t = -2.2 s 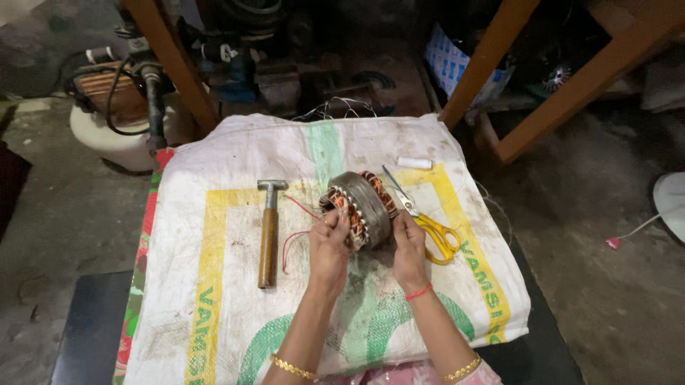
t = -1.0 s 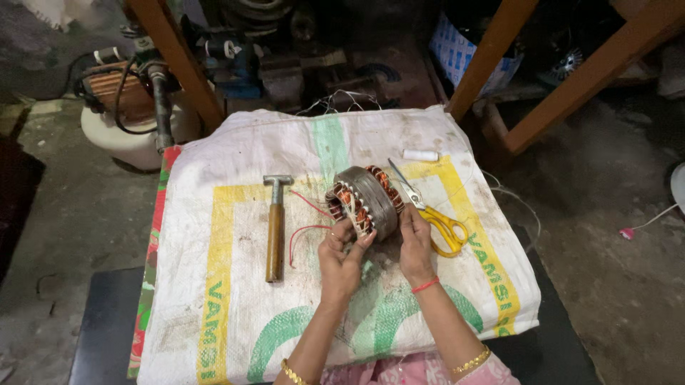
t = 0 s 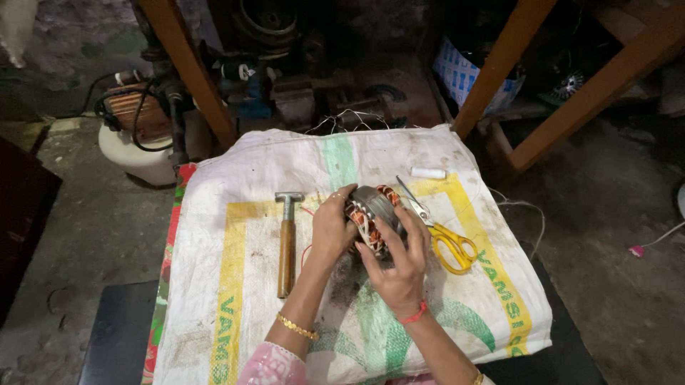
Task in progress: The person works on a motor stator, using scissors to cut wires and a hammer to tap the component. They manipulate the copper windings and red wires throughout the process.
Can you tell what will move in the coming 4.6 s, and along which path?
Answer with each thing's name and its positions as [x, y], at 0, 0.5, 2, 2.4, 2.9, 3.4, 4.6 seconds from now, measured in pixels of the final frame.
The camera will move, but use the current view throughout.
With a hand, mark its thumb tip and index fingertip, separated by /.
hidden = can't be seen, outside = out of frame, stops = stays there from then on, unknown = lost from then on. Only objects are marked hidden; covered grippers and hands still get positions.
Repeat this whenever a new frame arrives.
motor stator with copper windings: [374, 217] [387, 227] [408, 238] [420, 234] [425, 232] [397, 230] [382, 209]
left hand: [355, 214]/[354, 183] [362, 236]/[361, 196] [373, 278]/[343, 230] [389, 287]/[365, 227] [391, 246]/[385, 219] [366, 247]/[357, 222] [403, 240]/[356, 170]
right hand: [360, 243]/[378, 217] [382, 262]/[405, 232] [439, 256]/[436, 212] [444, 249]/[445, 209] [444, 250]/[445, 206] [413, 224]/[407, 198] [412, 201]/[395, 193]

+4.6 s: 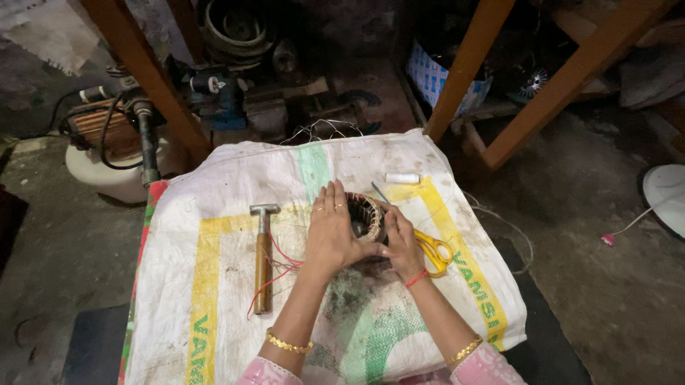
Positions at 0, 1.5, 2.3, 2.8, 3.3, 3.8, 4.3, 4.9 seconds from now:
motor stator with copper windings: [360, 221] [360, 218] [354, 222] [342, 222] [343, 222] [351, 227] stops
left hand: [382, 251]/[332, 183] [389, 242]/[335, 185] [314, 210]/[293, 193] [328, 202]/[326, 196] [325, 203]/[327, 191] [325, 213]/[312, 197] [371, 274]/[365, 255] [349, 253]/[334, 227]
right hand: [389, 212]/[372, 204] [388, 213]/[376, 196] [365, 197]/[366, 170] [331, 255]/[335, 182] [336, 247]/[334, 188] [398, 213]/[395, 205] [394, 233]/[395, 234] [391, 231]/[394, 233]

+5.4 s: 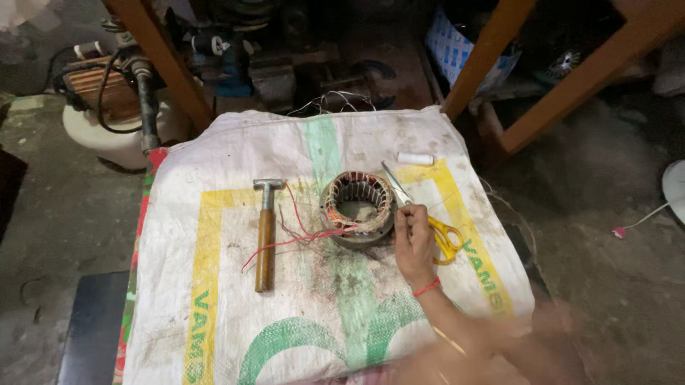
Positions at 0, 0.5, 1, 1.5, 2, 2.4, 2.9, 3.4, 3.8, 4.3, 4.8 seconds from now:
bunch of red lead wires: [302, 235] [320, 246] [316, 282] [309, 291] [286, 242] [294, 252] [299, 246] [303, 239] [296, 263] [329, 243] [324, 246]
left hand: [405, 284]/[392, 234] [334, 249]/[324, 234] [314, 288]/[313, 285] [294, 302]/[295, 281] [263, 276]/[285, 254] [317, 254]/[309, 232] [302, 232]/[312, 225] [308, 234]/[309, 219] [265, 230]/[291, 242] [331, 234]/[344, 218] [346, 235]/[350, 233]
right hand: [400, 213]/[401, 216] [402, 214]/[404, 217] [401, 215]/[403, 216] [332, 260]/[327, 243] [321, 239]/[325, 233] [325, 233]/[326, 231] [327, 240]/[325, 230] [348, 221]/[349, 222] [361, 220]/[359, 219] [349, 235]/[339, 241] [345, 260]/[341, 261]

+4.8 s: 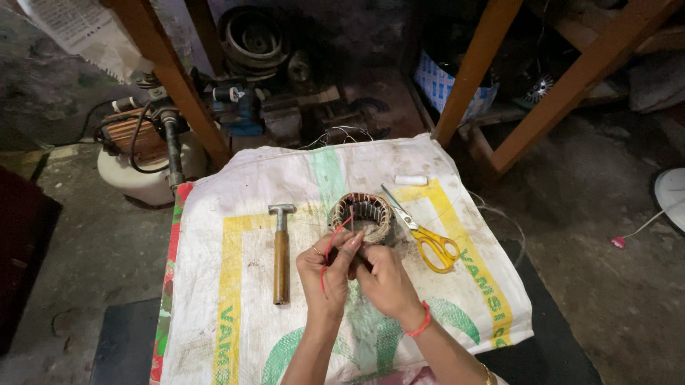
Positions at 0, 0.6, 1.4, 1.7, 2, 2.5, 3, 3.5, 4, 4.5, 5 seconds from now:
bunch of red lead wires: [338, 238] [349, 247] [333, 243] [332, 241] [336, 241] [341, 240] [336, 240] [338, 240] [335, 250] [340, 254] [347, 241]
left hand: [355, 238]/[358, 237] [356, 248]/[360, 244] [349, 241]/[349, 243] [350, 239]/[350, 243] [352, 238]/[350, 243] [359, 239]/[356, 249] [350, 237]/[349, 240] [352, 242]/[351, 248] [357, 257]/[351, 263] [362, 255]/[359, 256] [343, 240]/[357, 250]
right hand: [355, 262]/[351, 263] [364, 247]/[361, 235] [368, 242]/[369, 238] [382, 230]/[376, 222] [372, 252]/[366, 240] [375, 242]/[376, 257] [368, 255]/[375, 233] [369, 249]/[371, 252] [389, 223]/[386, 229] [358, 236]/[359, 237] [355, 244]/[352, 237]

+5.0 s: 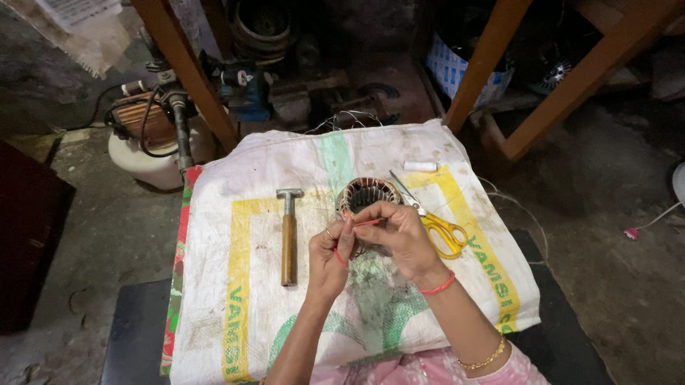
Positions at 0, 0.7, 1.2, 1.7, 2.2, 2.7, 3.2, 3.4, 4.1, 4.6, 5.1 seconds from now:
left hand: [350, 225]/[364, 236] [339, 218]/[350, 240] [358, 237]/[358, 231] [354, 235]/[356, 233] [356, 238]/[355, 244] stops
right hand: [362, 229]/[359, 222] [365, 237]/[367, 232] [373, 232]/[374, 238] [378, 231]/[379, 217] [376, 240]/[365, 233] [378, 236]/[387, 254] [380, 247]/[375, 236] [377, 243]/[370, 237] [384, 245]/[384, 239] [380, 247]/[381, 244] [384, 241]/[384, 243]

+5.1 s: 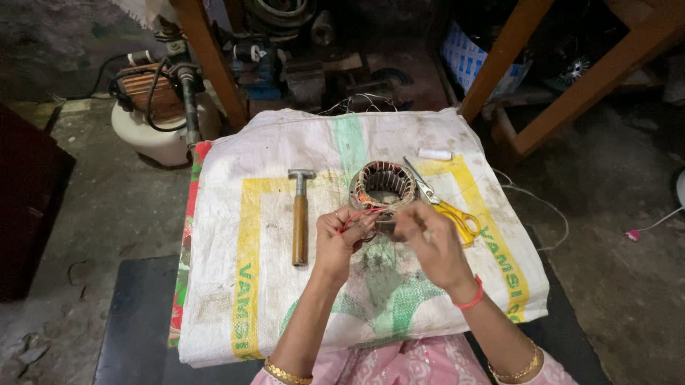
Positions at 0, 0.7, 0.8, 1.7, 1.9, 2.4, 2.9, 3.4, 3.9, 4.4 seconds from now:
right hand: [401, 222]/[400, 225] [392, 223]/[395, 233] [397, 217]/[401, 237] [393, 226]/[397, 222] [393, 219]/[399, 231] [400, 230]/[404, 218] [399, 231]/[392, 221] [400, 215]/[399, 229] [389, 237]/[393, 230] [394, 240]/[388, 228]

